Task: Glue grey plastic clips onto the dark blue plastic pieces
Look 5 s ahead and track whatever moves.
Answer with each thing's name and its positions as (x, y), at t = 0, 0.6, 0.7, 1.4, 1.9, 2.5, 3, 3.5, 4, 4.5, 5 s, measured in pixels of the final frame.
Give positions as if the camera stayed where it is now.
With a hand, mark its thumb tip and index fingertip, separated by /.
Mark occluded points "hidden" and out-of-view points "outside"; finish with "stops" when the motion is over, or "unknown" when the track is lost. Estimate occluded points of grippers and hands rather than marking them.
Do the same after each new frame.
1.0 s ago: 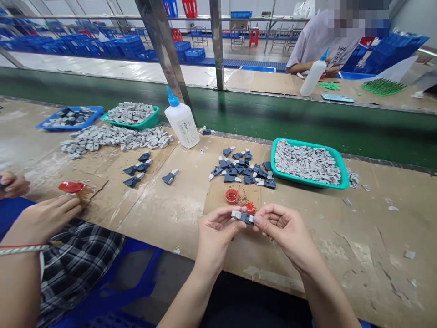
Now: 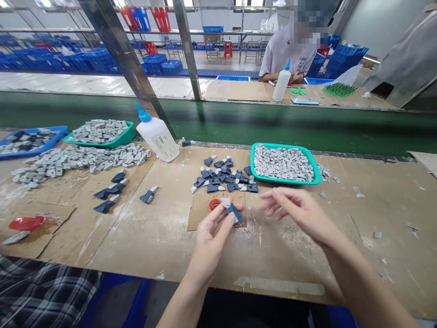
dark blue plastic piece: (233, 211) (131, 206) (136, 203) (130, 205) stops
dark blue plastic piece: hidden hidden (197, 184) (198, 183) (180, 207) (199, 217) (230, 225) (234, 219) (151, 199) (145, 196) (137, 193)
small grey plastic clip: hidden hidden hidden (280, 196) (239, 216) (238, 217) (240, 225) hidden hidden hidden hidden
left hand: (234, 216)/(232, 197) (132, 214)/(134, 199) (136, 210)/(135, 194) (196, 188)/(196, 185) (168, 207)/(178, 203) (199, 219)/(196, 207) (234, 228)/(233, 216) (242, 230)/(235, 206) (158, 204)/(156, 190) (178, 188)/(179, 180) (211, 190)/(215, 188)
right hand: (271, 190)/(261, 199) (270, 174)/(268, 171) (270, 173)/(269, 174) (281, 192)/(273, 195) (237, 214)/(239, 214) (237, 216)/(241, 221) (241, 224)/(245, 229) (236, 224)/(245, 230) (283, 160)/(282, 160) (277, 161)/(282, 166) (283, 164)/(279, 166)

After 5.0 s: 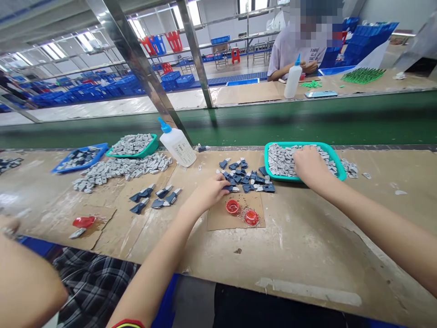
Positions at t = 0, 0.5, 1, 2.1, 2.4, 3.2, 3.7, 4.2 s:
dark blue plastic piece: (228, 188) (209, 183) (196, 208) (242, 222) (244, 222) (248, 221) (252, 216) hidden
small grey plastic clip: hidden (307, 168) (255, 213) (250, 225) (251, 225) hidden hidden hidden
left hand: (228, 190)/(231, 188) (209, 187)/(211, 182) (197, 212)/(193, 211) (252, 232)/(239, 218) (253, 232)/(242, 215) (257, 230)/(251, 218) (260, 225)/(254, 205) unknown
right hand: (300, 161)/(296, 164) (310, 172)/(303, 174) (256, 214)/(256, 215) (255, 229)/(253, 227) (254, 228)/(255, 227) (263, 238)/(249, 222) (288, 226)/(267, 211) (301, 159)/(299, 159)

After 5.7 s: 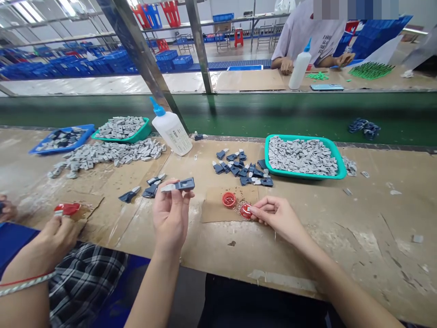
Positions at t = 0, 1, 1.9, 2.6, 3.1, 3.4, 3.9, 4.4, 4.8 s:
dark blue plastic piece: (182, 185) (254, 219) (171, 185) hidden hidden hidden hidden hidden hidden
small grey plastic clip: (249, 209) (262, 220) hidden hidden hidden hidden hidden hidden hidden
dark blue plastic piece: hidden hidden (215, 167) (211, 169) (206, 180) (202, 187) (199, 182) (229, 201) (242, 209)
small grey plastic clip: hidden hidden hidden (260, 199) (249, 209) (250, 209) (255, 206) (252, 208) (249, 210)
left hand: (178, 189)/(179, 183) (255, 223)/(253, 211) (172, 193)/(176, 177) (219, 173)/(215, 163) unknown
right hand: (248, 207)/(253, 212) (262, 220)/(270, 222) (289, 148)/(290, 152) (262, 199)/(263, 199) (247, 207)/(253, 211) (248, 206)/(253, 210) (255, 204)/(258, 208) (253, 207)/(256, 210) (248, 209)/(255, 212)

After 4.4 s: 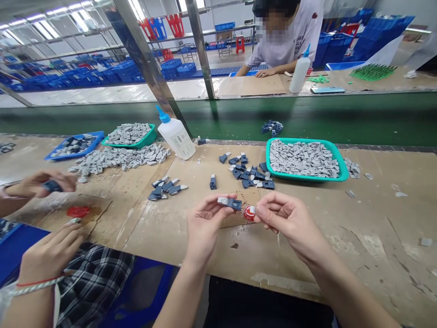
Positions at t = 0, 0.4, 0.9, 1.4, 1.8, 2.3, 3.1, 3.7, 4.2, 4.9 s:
dark blue plastic piece: (231, 203) (244, 211) (217, 186) (160, 204) (165, 200) hidden hidden hidden hidden hidden
dark blue plastic piece: (213, 182) (213, 182) (213, 182) (213, 182) (213, 182) (213, 182) (213, 182) (204, 177) (217, 208) (256, 222)
small grey plastic clip: hidden hidden hidden hidden hidden hidden (292, 196) (249, 212) (258, 211) (263, 224)
bunch of dark blue plastic pieces: (272, 128) (272, 128) (272, 128) (240, 129) (239, 137) (238, 150) stops
left hand: (232, 207)/(227, 197) (246, 214)/(244, 204) (219, 193)/(214, 177) (164, 208)/(156, 192) (172, 203)/(163, 189) (178, 167)/(172, 153) (228, 147)/(228, 141) (211, 179)/(209, 176) (218, 211)/(212, 202) (258, 224)/(255, 214)
right hand: (254, 208)/(257, 212) (249, 210)/(256, 213) (247, 154)/(251, 158) (234, 133)/(237, 127) (241, 138)/(236, 137) (276, 135)/(283, 133) (291, 195)/(290, 198) (249, 210)/(256, 215) (257, 208)/(262, 214) (259, 219)/(266, 220)

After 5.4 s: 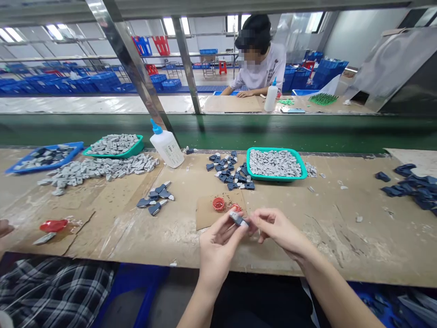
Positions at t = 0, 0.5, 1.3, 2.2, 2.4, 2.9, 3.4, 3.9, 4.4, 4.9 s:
dark blue plastic piece: (238, 218) (156, 191) hidden hidden hidden hidden hidden hidden hidden hidden
dark blue plastic piece: hidden hidden hidden (197, 200) (203, 200) (223, 200) (235, 203) (241, 199) (175, 186) (191, 177)
small grey plastic clip: hidden hidden (282, 172) (235, 209) (239, 206) (247, 206) (244, 212) hidden hidden hidden
left hand: (244, 226)/(235, 207) (155, 194)/(154, 180) (234, 184)/(235, 186) (206, 211)/(206, 204) (213, 212)/(213, 204) (224, 209)/(224, 198) (241, 214)/(237, 203) (248, 216)/(243, 198) (174, 195)/(152, 177) (227, 175)/(218, 173)
right hand: (251, 211)/(249, 221) (262, 168)/(258, 167) (281, 171)/(283, 175) (235, 208)/(239, 210) (239, 206)/(242, 208) (249, 207)/(252, 209) (246, 215)/(248, 216) (245, 213)/(249, 218) (267, 165)/(273, 169) (271, 166)/(272, 169)

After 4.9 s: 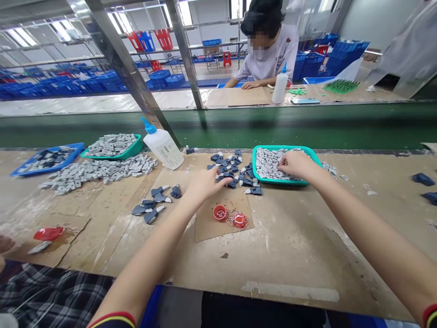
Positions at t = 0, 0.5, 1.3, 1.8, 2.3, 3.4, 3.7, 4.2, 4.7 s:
dark blue plastic piece: hidden hidden (205, 178) (211, 217) (242, 225) (180, 197) (165, 197) stops
small grey plastic clip: hidden (260, 205) (240, 220) (256, 215) (251, 227) hidden hidden hidden hidden
dark blue plastic piece: hidden hidden (234, 188) (234, 188) (234, 188) (234, 188) (234, 188) (234, 187) (210, 177)
left hand: (230, 180)/(219, 176) (231, 185)/(217, 181) (209, 181)/(209, 170) (216, 216)/(218, 208) (246, 227)/(244, 216) (189, 201)/(181, 182) (161, 203)/(164, 181) (232, 189)/(239, 186) (210, 179)/(218, 171)
right hand: (280, 168)/(281, 171) (264, 202)/(264, 205) (238, 220)/(243, 222) (257, 217)/(259, 222) (252, 229)/(257, 231) (280, 166)/(275, 166) (283, 166)/(281, 168) (291, 165)/(288, 170) (302, 156)/(302, 162)

